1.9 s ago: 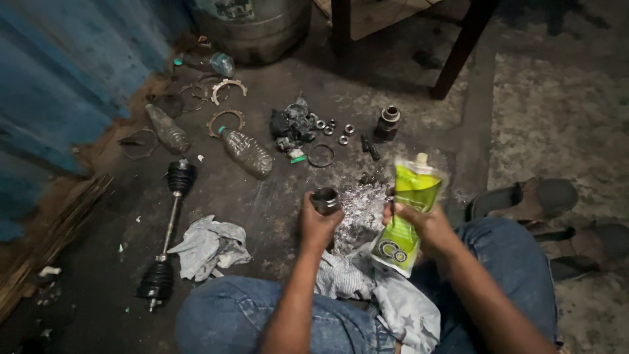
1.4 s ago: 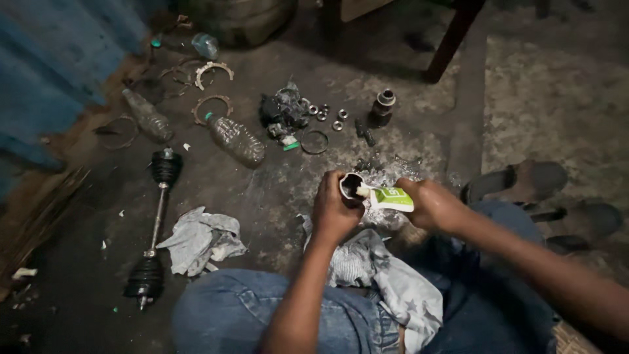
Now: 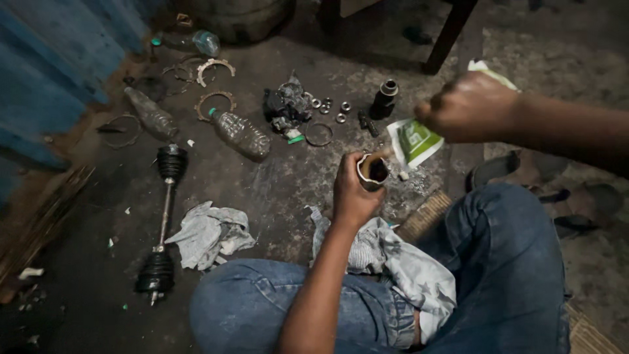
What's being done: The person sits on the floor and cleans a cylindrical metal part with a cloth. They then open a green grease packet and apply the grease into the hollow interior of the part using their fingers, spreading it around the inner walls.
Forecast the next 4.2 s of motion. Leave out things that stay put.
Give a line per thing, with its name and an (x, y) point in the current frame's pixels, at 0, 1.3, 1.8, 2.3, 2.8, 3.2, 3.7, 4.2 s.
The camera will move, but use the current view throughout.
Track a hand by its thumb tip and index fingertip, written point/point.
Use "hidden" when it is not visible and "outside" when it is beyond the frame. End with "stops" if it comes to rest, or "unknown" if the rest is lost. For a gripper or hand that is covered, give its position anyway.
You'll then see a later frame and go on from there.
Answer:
green grease pouch: (432, 130) (408, 177) (405, 167) (414, 160) (382, 136) (393, 132) (388, 126) (391, 132)
cylindrical metal joint housing with shaft: (372, 171) (336, 177) (326, 180) (274, 224) stops
left hand: (383, 184)/(363, 156) (354, 181)/(336, 167) (343, 181)/(308, 165) (407, 200)/(404, 190) (378, 177)/(375, 169) (388, 178)/(387, 181) (387, 176)/(386, 173) (372, 188)/(376, 174)
right hand: (430, 117)/(437, 110) (394, 169)/(395, 163) (396, 156)/(391, 156) (424, 136)/(384, 137) (382, 172)/(378, 157) (391, 165)/(386, 153) (384, 175)/(379, 165) (389, 179)/(381, 171)

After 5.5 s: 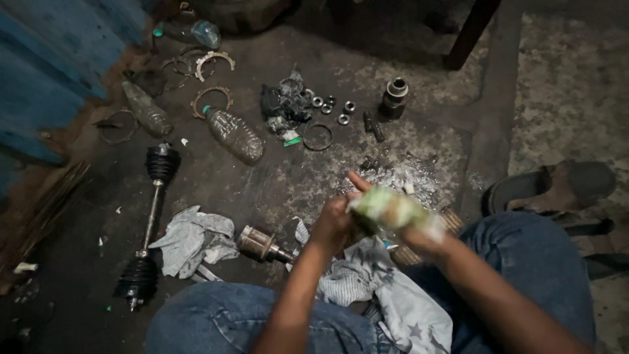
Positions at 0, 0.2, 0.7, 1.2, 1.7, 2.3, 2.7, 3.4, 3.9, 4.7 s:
green grease pouch: (391, 210) (386, 163) (394, 156) (434, 177) (420, 169) (385, 144) (378, 143) (370, 143) (390, 166) (412, 177)
left hand: (366, 212)/(376, 206) (375, 211)/(387, 204) (385, 209)/(392, 205) (391, 217)/(386, 212) (387, 212)/(380, 219) (383, 210)/(382, 209) (386, 211)/(382, 211) (392, 213)/(386, 211) (392, 212)/(390, 200) (385, 220)/(389, 216)
right hand: (373, 206)/(355, 188) (375, 198)/(364, 176) (378, 209)/(367, 171) (390, 204)/(382, 164) (387, 195)/(381, 185) (370, 191)/(368, 183) (367, 181)/(366, 179) (383, 177)/(379, 184) (377, 202)/(365, 196) (377, 200)/(369, 180)

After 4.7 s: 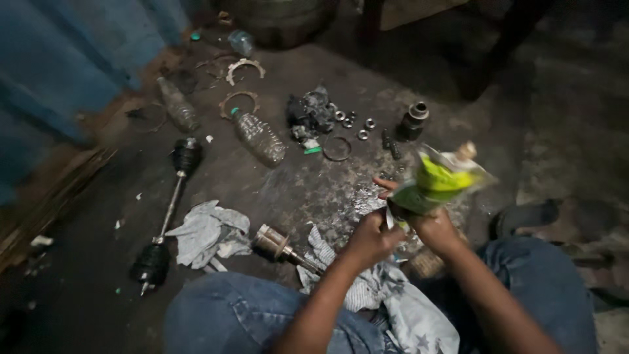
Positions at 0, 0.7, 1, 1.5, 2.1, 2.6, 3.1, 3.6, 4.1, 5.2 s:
green grease pouch: (429, 189) (376, 166) (369, 162) (396, 169) (411, 161) (407, 199) (403, 172) (401, 185) (415, 175) (373, 204)
left hand: (399, 228)/(403, 225) (390, 211)/(393, 211) (395, 203)/(392, 210) (394, 224)/(393, 221) (402, 212)/(405, 205) (408, 231)/(401, 225) (398, 235)/(402, 228) (402, 231)/(378, 208) (407, 261)/(404, 247) (403, 222)/(392, 194)
right hand: (394, 208)/(388, 189) (384, 207)/(378, 203) (395, 192)/(394, 199) (389, 207)/(379, 191) (394, 211)/(379, 191) (401, 217)/(397, 210) (392, 215)/(383, 197) (382, 215)/(383, 205) (398, 209)/(399, 196) (370, 240)/(370, 238)

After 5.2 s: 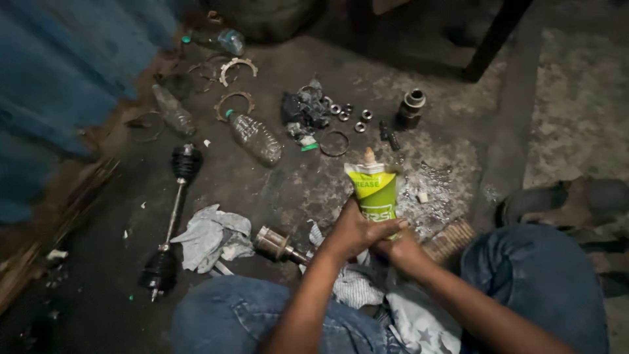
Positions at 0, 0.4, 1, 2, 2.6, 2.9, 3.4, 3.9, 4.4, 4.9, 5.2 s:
green grease pouch: (376, 205) (402, 207) (416, 197) (390, 205) (426, 204) (423, 212) (429, 209) (432, 198) (428, 188) (416, 194) (409, 194)
cylindrical metal joint housing with shaft: (272, 243) (274, 243) (279, 230) (348, 208) (356, 212) (353, 214) (356, 221) (362, 223) (363, 225) (359, 220) (354, 218)
left hand: (405, 226)/(394, 196) (290, 226)/(265, 224) (296, 222)/(277, 225) (365, 214)/(337, 193) (374, 215)/(346, 191) (372, 212)/(347, 191) (377, 219)/(351, 194) (380, 220)/(355, 195) (380, 222)/(358, 197) (379, 218)/(356, 196) (376, 216)/(351, 195)
right hand: (374, 240)/(374, 239) (380, 227)/(388, 223) (392, 217)/(399, 213) (378, 233)/(383, 216) (409, 220)/(413, 205) (419, 227)/(421, 218) (441, 221)/(442, 215) (451, 207)/(452, 185) (454, 186)/(453, 167) (435, 212)/(424, 166) (433, 198)/(400, 167)

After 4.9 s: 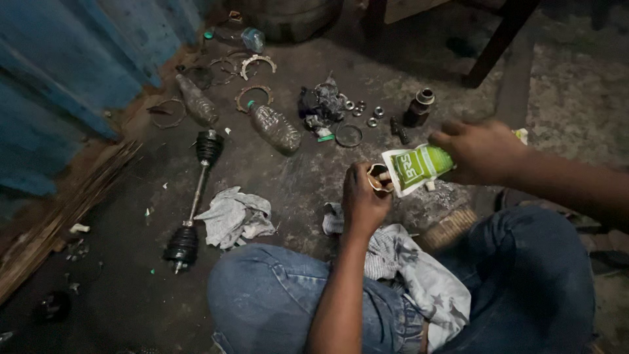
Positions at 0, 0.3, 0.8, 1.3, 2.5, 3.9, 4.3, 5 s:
green grease pouch: (425, 164) (418, 165) (409, 162) (392, 153) (384, 155) (388, 151) (382, 169) (378, 159)
cylindrical metal joint housing with shaft: (380, 179) (375, 179) (379, 179) (374, 177) (372, 176) stops
left hand: (391, 187)/(371, 167) (388, 187)/(366, 166) (390, 185)/(369, 166) (385, 180)/(364, 159) (381, 180)/(361, 158) (379, 179)/(356, 160) (377, 177)/(354, 160) (382, 179)/(358, 156)
right hand: (442, 179)/(432, 139) (439, 168)/(410, 141) (430, 149)/(403, 142) (408, 142)/(403, 132) (394, 152)/(384, 134) (393, 144)/(387, 130) (397, 164)/(364, 148) (385, 153)/(377, 146)

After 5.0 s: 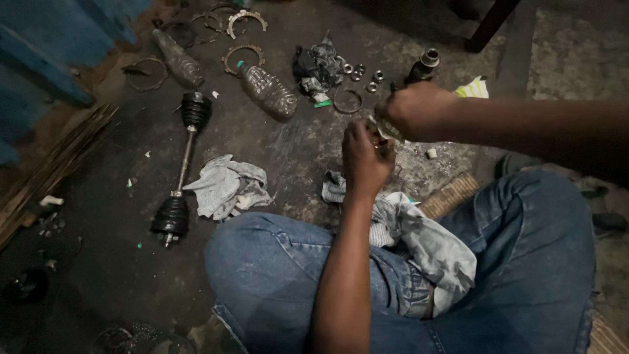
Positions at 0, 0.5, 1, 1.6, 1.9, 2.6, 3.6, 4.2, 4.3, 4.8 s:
green grease pouch: (389, 126) (383, 115) (388, 107) (408, 98) (400, 114) (417, 116) (426, 146) (413, 164) (415, 160) (409, 158)
cylindrical metal joint housing with shaft: (379, 142) (381, 143) (380, 137) (382, 136) (383, 134) (381, 131) (357, 129) stops
left hand: (392, 147)/(368, 122) (388, 146)/(364, 121) (388, 144)/(366, 122) (393, 144)/(370, 124) (395, 144)/(371, 117) (391, 141)/(369, 116) (378, 131)/(346, 118) stops
right hand: (397, 119)/(388, 112) (390, 108)/(385, 103) (389, 93)/(391, 88) (414, 96)/(414, 82) (403, 103)/(407, 100) (427, 118)/(420, 101) (430, 149)/(423, 131) (406, 150)/(399, 135) (412, 147)/(404, 133) (415, 192)/(423, 150)

